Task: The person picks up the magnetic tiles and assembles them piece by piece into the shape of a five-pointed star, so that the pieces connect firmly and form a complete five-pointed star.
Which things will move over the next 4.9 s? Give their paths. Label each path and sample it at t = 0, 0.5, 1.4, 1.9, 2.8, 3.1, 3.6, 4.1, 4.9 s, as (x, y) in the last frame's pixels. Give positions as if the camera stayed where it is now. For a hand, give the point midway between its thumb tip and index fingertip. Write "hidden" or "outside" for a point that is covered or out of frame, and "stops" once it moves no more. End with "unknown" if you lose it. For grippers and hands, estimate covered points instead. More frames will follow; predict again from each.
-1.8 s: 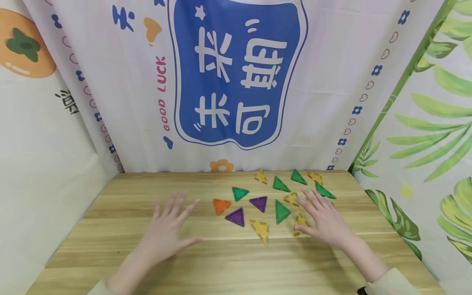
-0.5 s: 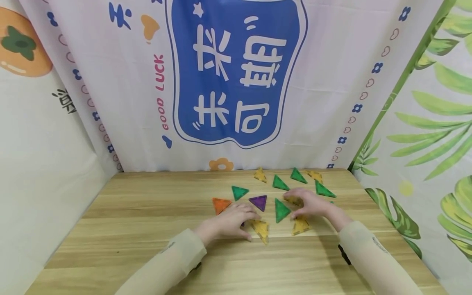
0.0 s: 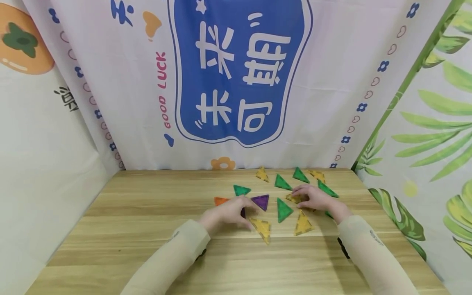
purple triangle tile: (262, 201) (261, 201) (263, 204) (264, 205) (255, 197) (250, 195) (239, 204) (230, 226) (227, 239)
pale yellow triangle tile: (294, 197) (295, 197) (294, 198) (294, 198) (293, 192) (284, 193) (264, 206) (251, 227) (237, 244)
left hand: (249, 218) (250, 206) (254, 202) (258, 204) (247, 193) (242, 192) (232, 199) (223, 217) (220, 233)
right hand: (287, 201) (288, 201) (287, 198) (287, 197) (287, 186) (277, 186) (258, 199) (245, 219) (233, 235)

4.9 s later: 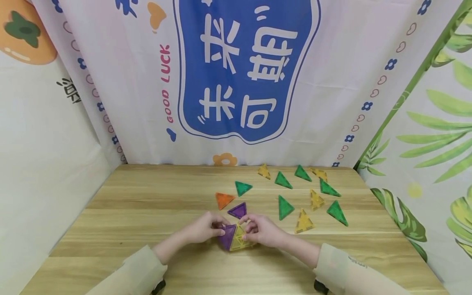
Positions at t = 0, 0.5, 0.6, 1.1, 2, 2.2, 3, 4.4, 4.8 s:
purple triangle tile: (228, 235) (221, 236) (219, 238) stops
pale yellow triangle tile: (238, 240) (233, 241) (232, 243) (231, 242) (228, 244) stops
purple triangle tile: (239, 211) (239, 211) (239, 211) (240, 211) (245, 228) (247, 236) (244, 242) stops
left hand: (222, 229) (215, 230) (214, 232) (213, 232) (211, 234) (211, 234) (211, 235) (209, 235) (207, 235)
right hand: (234, 231) (239, 213) (238, 209) (231, 212) (238, 227) (240, 235) (236, 239) (232, 216) (226, 202)

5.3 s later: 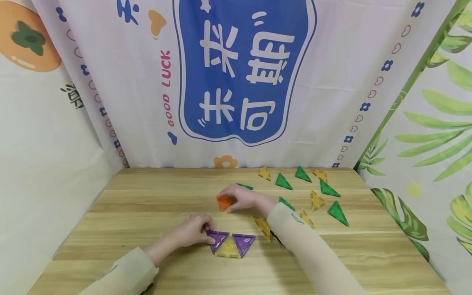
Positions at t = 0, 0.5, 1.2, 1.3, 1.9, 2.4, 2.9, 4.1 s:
orange triangle tile: (224, 202) (229, 205) (235, 208) (236, 209) (236, 206) (233, 209) (227, 217) (220, 225)
left hand: (207, 237) (207, 237) (208, 236) (208, 237) (203, 239) (203, 243) stops
right hand: (216, 203) (218, 208) (224, 210) (225, 210) (226, 202) (225, 198) (219, 203) (220, 206)

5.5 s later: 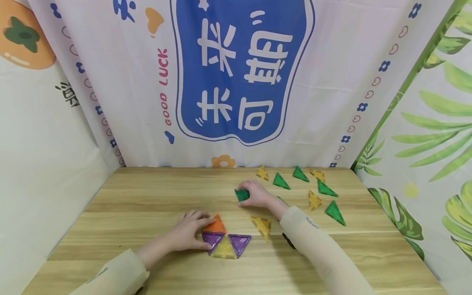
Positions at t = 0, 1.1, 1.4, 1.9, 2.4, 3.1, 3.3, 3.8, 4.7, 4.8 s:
purple triangle tile: (212, 241) (204, 240) (204, 239) (204, 239) (204, 239) (204, 239) (204, 239) (195, 234) (182, 222) (182, 222)
pale yellow triangle tile: (224, 249) (215, 249) (215, 249) (215, 248) (215, 248) (215, 248) (215, 248) (205, 242) (197, 232) (197, 232)
purple triangle tile: (239, 243) (230, 242) (230, 242) (229, 242) (230, 242) (230, 242) (229, 242) (220, 236) (213, 226) (213, 226)
orange triangle tile: (216, 226) (209, 225) (208, 225) (208, 224) (209, 224) (209, 224) (208, 224) (200, 220) (190, 210) (189, 209)
teal triangle tile: (242, 194) (232, 210) (234, 212) (233, 216) (234, 224) (231, 226) (231, 227) (223, 222) (216, 210) (216, 210)
left hand: (208, 233) (200, 232) (199, 232) (200, 232) (199, 231) (200, 231) (199, 232) (191, 224) (220, 209) (229, 211)
right hand: (231, 197) (227, 208) (227, 205) (223, 204) (224, 212) (224, 217) (228, 213) (251, 210) (278, 206) (277, 207)

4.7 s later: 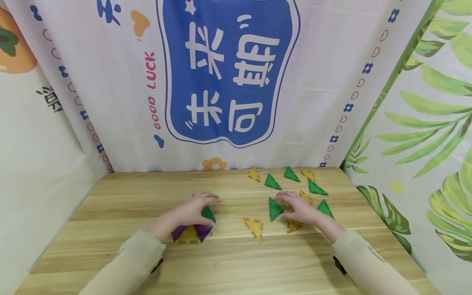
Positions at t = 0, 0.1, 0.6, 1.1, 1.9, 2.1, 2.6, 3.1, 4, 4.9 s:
amber right-triangle tile: (254, 228) (254, 228) (255, 227) (255, 228) (255, 228) (255, 228) (247, 218) (237, 209) stops
green right-triangle tile: (274, 209) (274, 209) (274, 209) (274, 209) (274, 209) (274, 208) (274, 209) (270, 212) (256, 215) (245, 211)
left hand: (212, 213) (221, 214) (248, 223) (245, 222) (251, 222) (250, 222) (240, 214) (230, 209) stops
right hand: (270, 207) (269, 207) (268, 208) (268, 209) (267, 209) (267, 209) (267, 209) (264, 212) (249, 214) (238, 209)

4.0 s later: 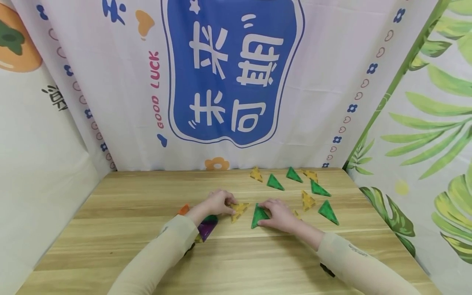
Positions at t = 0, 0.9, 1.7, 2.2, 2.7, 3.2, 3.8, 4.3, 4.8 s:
green right-triangle tile: (259, 216) (247, 211) stops
amber right-triangle tile: (256, 175) (256, 175) (256, 175) (253, 175) (247, 183) (245, 184) stops
green right-triangle tile: (274, 183) (274, 183) (274, 183) (274, 183) (274, 183) (274, 182) (268, 185) (266, 188) (264, 189)
left hand: (230, 208) (230, 208) (233, 202) (233, 206) (233, 208) (236, 195) (240, 192) (235, 194) (235, 194)
right hand: (251, 214) (241, 209) (252, 187) (251, 187) (243, 195) (265, 184) (266, 189) (261, 194) (259, 190)

